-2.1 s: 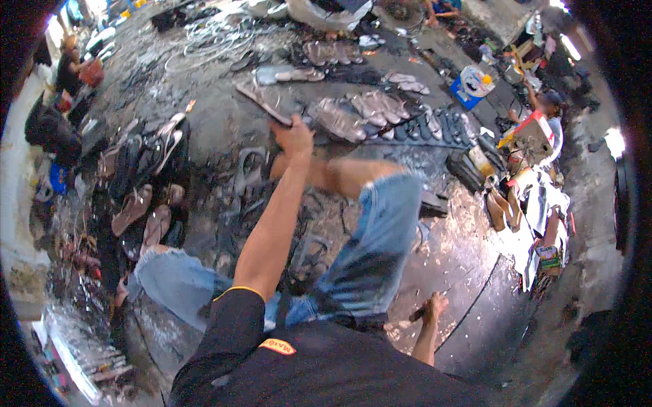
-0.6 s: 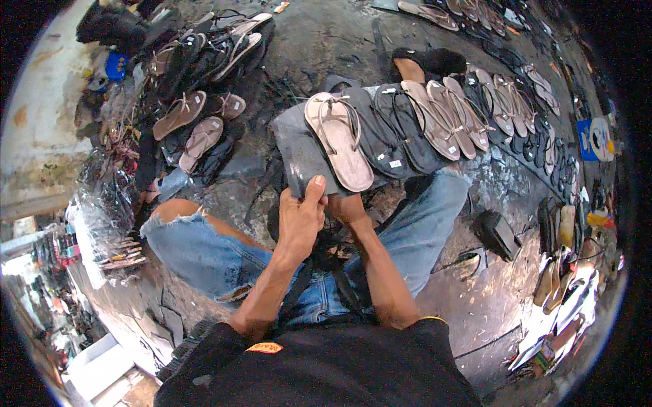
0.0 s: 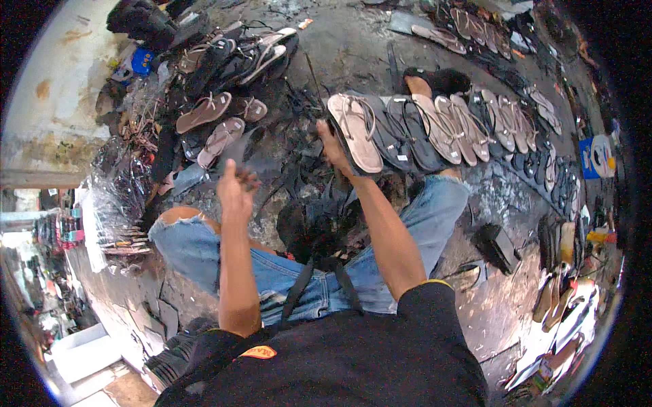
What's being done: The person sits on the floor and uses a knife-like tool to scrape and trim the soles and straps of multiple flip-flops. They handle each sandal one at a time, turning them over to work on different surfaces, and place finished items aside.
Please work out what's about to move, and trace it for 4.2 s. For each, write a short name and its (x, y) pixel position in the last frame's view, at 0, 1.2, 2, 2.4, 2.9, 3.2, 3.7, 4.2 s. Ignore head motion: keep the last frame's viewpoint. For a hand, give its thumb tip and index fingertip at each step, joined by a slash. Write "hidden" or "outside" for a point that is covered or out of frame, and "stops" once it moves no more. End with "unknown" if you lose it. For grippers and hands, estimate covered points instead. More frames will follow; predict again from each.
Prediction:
long knife with dark handle: hidden (363, 194) (348, 181) (354, 152) (364, 96) (382, 130) (353, 150) (353, 134)
beige flip-flop with bow strap: (354, 132) (322, 134) (326, 139) (324, 140) (286, 155) (290, 154) (296, 166) (293, 224)
black flip-flop with gold-tipped strap: (388, 133) (364, 127) (365, 132) (364, 132) (363, 148) stops
black flip-flop with gold-tipped strap: (416, 132) (392, 131) (395, 135) (393, 133) (391, 145) stops
long rubber sheet with attached flip-flops: (474, 129) (462, 125) (463, 129) (461, 125) (472, 121) stops
dark grey rubber offcut: (242, 151) (273, 154) (273, 154) (273, 154) hidden hidden hidden hidden
left hand: (229, 163)/(241, 172) (332, 137)/(322, 145) (329, 142)/(331, 152) (330, 142)/(332, 152) (287, 186)/(288, 181) (290, 193)/(295, 182) (305, 207)/(296, 187) (281, 184)/(286, 184)
right hand: (318, 126)/(325, 134) (361, 215)/(364, 229) (335, 180)/(345, 189) (341, 166)/(344, 160) (338, 126)/(320, 141) (334, 187)/(332, 173) (325, 196)/(330, 185) (342, 199)/(344, 179)

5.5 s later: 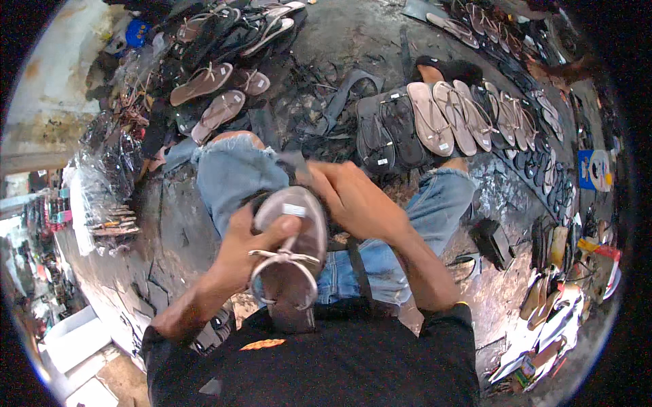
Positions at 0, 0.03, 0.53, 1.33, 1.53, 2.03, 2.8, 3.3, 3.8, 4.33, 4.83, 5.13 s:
long knife with dark handle: (285, 160) (250, 144) (393, 235) (310, 165) (348, 201) (278, 121) (334, 238) (284, 192) (398, 216) (330, 186) (505, 211) (496, 217)
beige flip-flop with bow strap: (290, 252) (298, 260) (275, 155) (283, 180) (274, 189) (284, 187) (270, 276) (294, 248) (251, 155) (266, 185) (111, 76) (111, 76)
black flip-flop with gold-tipped strap: (374, 135) (374, 135) (374, 135) (374, 135) (374, 135) (374, 135) (374, 135) (374, 135) (374, 135) (374, 135) (374, 135) (370, 117)
left hand: (296, 219)/(294, 210) (293, 214)/(292, 202) (274, 166)/(280, 147) (302, 227)/(295, 208) (279, 215)/(288, 211) (283, 229)/(292, 224) (261, 200)/(281, 195) (308, 229)/(310, 217) (270, 147)/(275, 131) (306, 205)/(302, 181) (359, 100)/(324, 100) (391, 140)/(353, 137)
right hand: (301, 175)/(307, 180) (309, 167)/(311, 175) (400, 236)/(391, 228) (328, 190)/(326, 184) (344, 214)/(347, 219) (310, 160)/(318, 162) (369, 284)/(369, 274) (344, 210)/(351, 206) (400, 221)/(389, 205) (372, 229)/(376, 232) (503, 222)/(477, 214) (487, 226)/(467, 219)

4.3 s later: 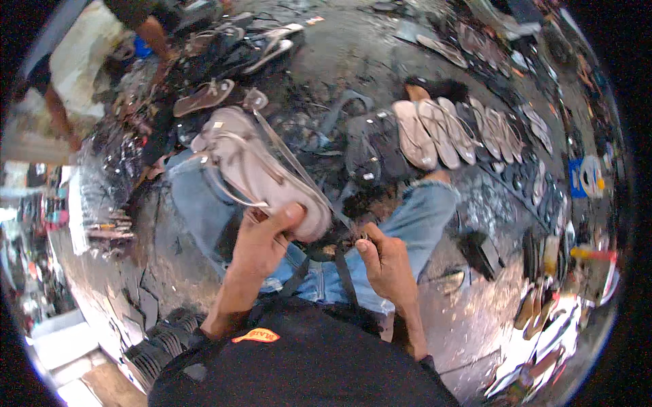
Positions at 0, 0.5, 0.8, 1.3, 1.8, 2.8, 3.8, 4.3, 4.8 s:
long knife with dark handle: (321, 196) (491, 224) (483, 231) (376, 191) (345, 172) (370, 103) (323, 216) (337, 220) (350, 224)
beige flip-flop with bow strap: (263, 175) (139, 70) (139, 70) (139, 70) (139, 70) hidden hidden hidden hidden
black flip-flop with gold-tipped strap: (362, 151) (362, 151) (364, 137) (342, 108) (347, 110) (285, 152) (275, 242) (268, 167) (293, 139)
black flip-flop with gold-tipped strap: (388, 146) (388, 146) (397, 141) (377, 114) (378, 118) (367, 154) stops
long rubber sheet with attached flip-flops: (471, 128) (471, 128) (477, 136) (460, 121) (460, 124) (457, 129) stops
left hand: (298, 211)/(295, 190) (353, 121)/(321, 121) (383, 160)/(348, 157) (338, 130)/(323, 132) (337, 140)/(326, 136) (264, 223)/(264, 198) (283, 198)/(288, 190) (247, 165)/(245, 146) (281, 151)/(294, 144)
right hand: (359, 238)/(363, 242) (489, 235)/(464, 228) (474, 240)/(455, 235) (374, 214)/(372, 217) (341, 182)/(348, 187) (329, 123)/(322, 133) (357, 249)/(367, 250) (356, 144)/(347, 155) (364, 274)/(366, 267)

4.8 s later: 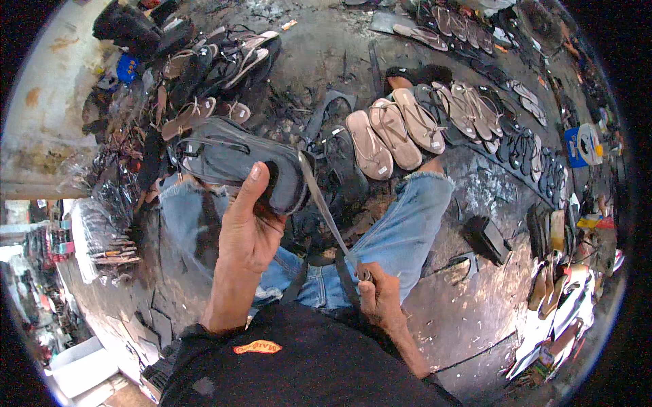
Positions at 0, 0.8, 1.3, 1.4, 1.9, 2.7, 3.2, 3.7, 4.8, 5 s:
long knife with dark handle: (336, 229) (286, 217) (304, 110) (315, 125) (316, 251) (323, 244) (328, 240) (308, 217) (503, 227) (436, 240)
black flip-flop with gold-tipped strap: (242, 165) (255, 193) (258, 205) (277, 203) (279, 267) (278, 253) (250, 179) (245, 194) (199, 96) (199, 96)
black flip-flop with gold-tipped strap: (343, 163) (343, 163) (343, 163) (343, 163) (343, 163) (343, 163) (343, 163) (343, 163) (343, 163) (329, 150)
left hand: (251, 171)/(263, 161) (246, 204)/(258, 203) (272, 226)/(266, 213) (283, 225)/(271, 205) (236, 216)/(246, 204) (244, 208)/(249, 194) (269, 207)/(270, 201) (273, 228)/(272, 216) (339, 143)/(332, 146) (352, 159)/(332, 163)
right hand: (356, 277)/(359, 269) (325, 253)/(333, 261) (306, 118)/(302, 127) (311, 132)/(307, 142) (358, 296)/(356, 290) (310, 171)/(313, 179) (359, 291)/(358, 283) (342, 255)/(354, 250) (503, 235)/(483, 233) (445, 229)/(435, 228)

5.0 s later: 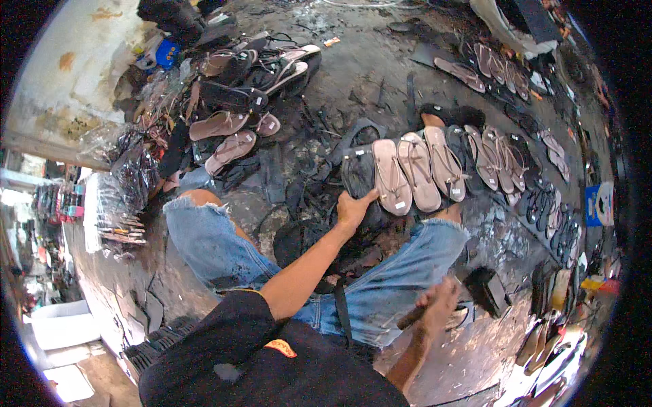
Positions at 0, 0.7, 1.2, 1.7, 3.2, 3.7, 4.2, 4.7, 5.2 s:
long knife with dark handle: (443, 290) (363, 210) hidden hidden (290, 222) (291, 90) (366, 205) (353, 217) (334, 241)
black flip-flop with gold-tipped strap: (360, 181) (365, 153) (359, 158) (328, 192) (278, 255) (209, 152) (268, 170) (303, 232) (275, 229)
left hand: (380, 193)/(360, 192) (349, 162)/(346, 165) (348, 170)/(349, 176) (327, 221)/(314, 206) (299, 250)/(301, 234) (207, 165)/(231, 156) (280, 155)/(297, 138) (303, 218)/(312, 204) (278, 236)/(295, 238)
right hand: (454, 281)/(445, 278) (362, 227)/(364, 247) (351, 207)/(360, 201) (345, 168)/(334, 180) (338, 244)/(341, 234) (319, 140)/(316, 114) (367, 242)/(369, 218) (372, 279)/(377, 281) (373, 244)/(367, 241)

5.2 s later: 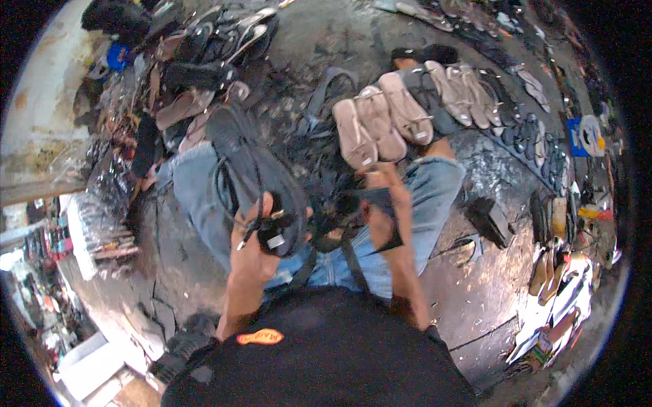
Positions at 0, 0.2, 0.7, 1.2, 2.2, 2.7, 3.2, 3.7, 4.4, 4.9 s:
long knife with dark handle: (323, 189) (318, 200) (296, 189) (260, 139) (330, 254) (334, 233) (339, 211) (308, 194) (461, 195) (360, 169)
black flip-flop with gold-tipped strap: (257, 181) (265, 179) (259, 189) (269, 207) (283, 262) (290, 264) (253, 158) (258, 185) (200, 55) (200, 55)
long rubber sheet with attached flip-flops: (430, 100) (430, 100) (430, 100) (430, 100) (430, 100) (430, 100) (430, 100) (430, 100) (422, 96) (414, 96)
left hand: (261, 197)/(280, 195) (257, 192)/(275, 192) (268, 205)/(277, 203) (271, 215)/(277, 209) (261, 217)/(269, 196) (273, 219)/(265, 191) (260, 162)/(273, 154) (292, 212)/(283, 190) (362, 153)/(334, 151) (322, 106)/(313, 112)
right hand: (367, 180)/(359, 180) (346, 246)/(350, 238) (329, 229)/(341, 225) (289, 170)/(305, 174) (360, 288)/(367, 280) (335, 169)/(334, 169) (362, 270)/(364, 258) (358, 232)/(367, 233) (454, 205)/(441, 206) (359, 198)/(361, 204)

